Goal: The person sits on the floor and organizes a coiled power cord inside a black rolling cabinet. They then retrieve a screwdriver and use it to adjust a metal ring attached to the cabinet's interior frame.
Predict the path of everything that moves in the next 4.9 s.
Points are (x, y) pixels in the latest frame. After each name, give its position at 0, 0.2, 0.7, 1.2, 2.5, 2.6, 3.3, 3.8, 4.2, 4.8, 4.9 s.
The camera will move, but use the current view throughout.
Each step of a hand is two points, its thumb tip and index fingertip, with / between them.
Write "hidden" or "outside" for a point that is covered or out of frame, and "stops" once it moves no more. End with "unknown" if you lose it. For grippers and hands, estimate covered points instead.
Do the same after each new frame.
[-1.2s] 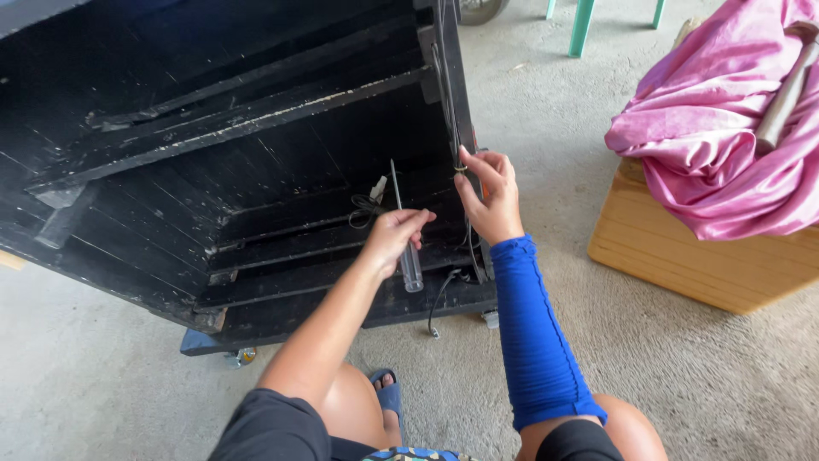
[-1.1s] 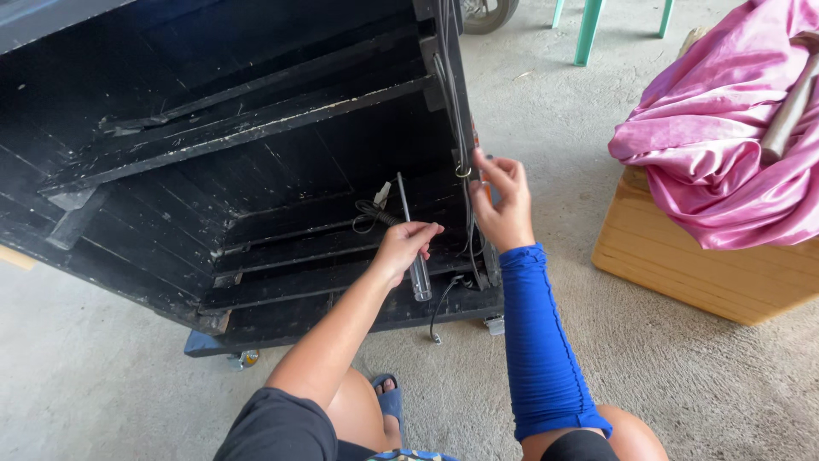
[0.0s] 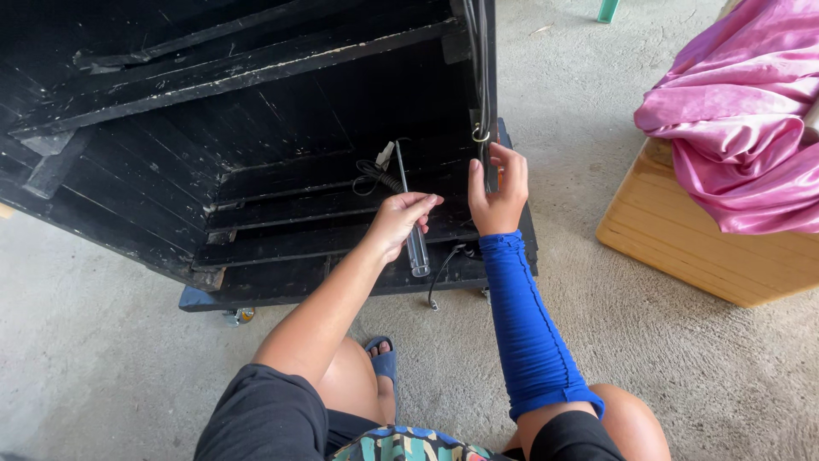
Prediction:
clear-handled screwdriver: (409, 211) (407, 212) (393, 210) (394, 210) (438, 199) (437, 201) (442, 193) (450, 189) (477, 186) (456, 183) (458, 183)
small metal ring hook: (480, 136) (480, 136) (480, 136) (480, 136) (480, 136) (480, 136) (480, 136) (480, 136) (494, 131) (516, 124) hidden
bundle of black cables: (485, 115) (487, 115) (497, 111) (513, 111) (515, 110) (515, 111) (531, 116) (551, 107) (557, 112) (572, 104) (570, 103)
left hand: (435, 198)/(442, 202) (433, 198)/(439, 202) (418, 198)/(425, 201) (419, 196)/(427, 202) (472, 194)/(476, 196) (471, 195)/(474, 197) (475, 189)/(478, 192) (484, 185)/(488, 188) (510, 179)/(514, 181) (488, 178)/(495, 180) (490, 176)/(497, 178)
right hand: (477, 161)/(493, 146) (476, 149)/(498, 148) (489, 141)/(505, 135) (501, 142)/(521, 139) (500, 138)/(520, 137) (504, 136)/(521, 139) (497, 140)/(517, 131) (530, 135)/(534, 128) (530, 135)/(544, 136) (546, 117)/(552, 142) (549, 114)/(551, 142)

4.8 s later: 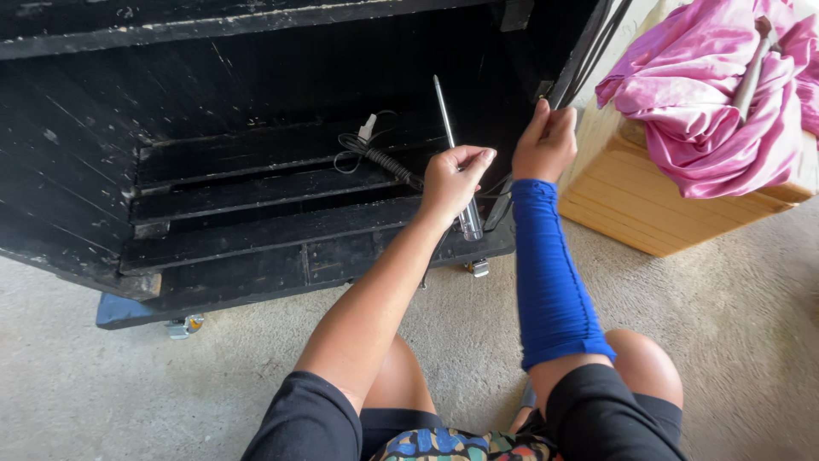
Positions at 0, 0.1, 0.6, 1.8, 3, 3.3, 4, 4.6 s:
clear-handled screwdriver: (456, 159) (457, 158) (461, 154) (439, 159) stops
small metal ring hook: (544, 100) hidden hidden (534, 107) (526, 107) (525, 105) (527, 107) hidden
bundle of black cables: (575, 85) (574, 84) (572, 81) (529, 91) (540, 86) stops
left hand: (492, 154)/(494, 155) (493, 152)/(496, 153) (498, 147)/(499, 151) (474, 152)/(474, 156) (473, 159)/(472, 163) stops
right hand: (544, 96)/(547, 120) (549, 93)/(547, 120) (546, 81)/(550, 109) (512, 108)/(515, 120) (514, 114)/(538, 112) (519, 103)/(532, 118) (515, 111)/(536, 126) (520, 96)/(526, 109)

